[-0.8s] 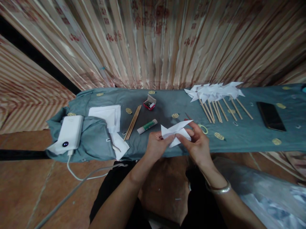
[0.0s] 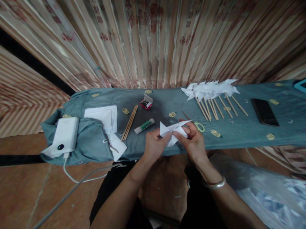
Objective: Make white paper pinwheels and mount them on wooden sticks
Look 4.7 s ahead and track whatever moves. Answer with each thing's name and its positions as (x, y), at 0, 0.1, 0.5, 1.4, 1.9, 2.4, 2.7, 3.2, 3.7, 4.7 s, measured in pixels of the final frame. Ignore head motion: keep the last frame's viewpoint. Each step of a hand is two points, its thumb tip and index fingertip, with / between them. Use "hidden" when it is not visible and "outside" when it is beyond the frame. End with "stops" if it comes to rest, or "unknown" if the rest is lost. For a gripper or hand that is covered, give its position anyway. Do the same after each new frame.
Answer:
white paper pinwheel: (173, 131) (174, 131) (173, 131) (174, 131) (174, 131) (175, 130) (175, 129) (173, 121) (174, 121) (176, 125)
small metal thumbtack: hidden hidden hidden (174, 132) (174, 132) (175, 131) (174, 128) (173, 122) (174, 121) hidden
left hand: (172, 132)/(172, 133) (172, 133)/(172, 133) (173, 133)/(174, 131) (173, 134)/(172, 132) (175, 136)/(173, 133) (178, 135)/(174, 133) (174, 130)/(173, 132) (173, 124)/(173, 126) (173, 123)/(173, 126) (174, 128)/(177, 128)
right hand: (173, 134)/(179, 122) (173, 133)/(179, 123) (174, 132)/(179, 123) (175, 132)/(180, 124) (175, 132)/(180, 124) (176, 132)/(180, 125) (176, 130)/(180, 122) (178, 125)/(176, 122) (177, 123)/(175, 120) (179, 128)/(180, 130)

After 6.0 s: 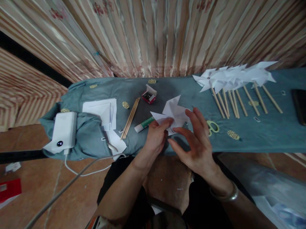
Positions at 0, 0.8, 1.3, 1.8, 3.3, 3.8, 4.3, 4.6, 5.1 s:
white paper pinwheel: (173, 118) (174, 122) (177, 122) (177, 122) (179, 124) (167, 117) (170, 118) (171, 119) (174, 122)
small metal thumbtack: hidden (174, 128) (178, 125) (179, 125) (180, 126) hidden hidden hidden (183, 130)
left hand: (174, 120)/(173, 119) (176, 122)/(175, 123) (177, 123)/(175, 128) (178, 123)/(176, 128) (180, 125)/(177, 130) (166, 118)/(164, 122) (168, 119)/(166, 124) (170, 119)/(166, 126) (173, 123)/(170, 131)
right hand: (174, 138)/(174, 130) (177, 131)/(176, 130) (181, 128)/(180, 128) (182, 126)/(181, 128) (183, 126)/(186, 129) (200, 122)/(197, 121) (189, 125)/(185, 125) (190, 127)/(187, 127) (187, 132)/(185, 130)

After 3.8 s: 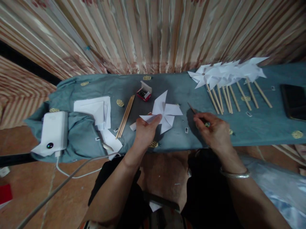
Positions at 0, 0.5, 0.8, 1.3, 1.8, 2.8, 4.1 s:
white paper pinwheel: (163, 114) (165, 115) (166, 116) (170, 119) (172, 120) stops
left hand: (161, 115)/(159, 120) (164, 116)/(162, 121) (165, 116)/(162, 124) (168, 120)/(166, 128) (172, 121)/(168, 130) stops
right hand: (195, 118)/(192, 117) (185, 122)/(181, 121) (185, 123)/(182, 123) (182, 128)/(180, 127) (178, 126)/(174, 127) (179, 125)/(176, 127) (178, 126)/(177, 127)

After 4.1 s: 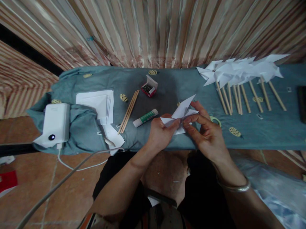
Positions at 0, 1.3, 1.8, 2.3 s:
white paper pinwheel: (181, 118) (176, 114) (185, 121) (185, 120)
left hand: (181, 120)/(175, 127) (174, 114)/(170, 124) (184, 121)/(181, 130) (185, 121)/(181, 130)

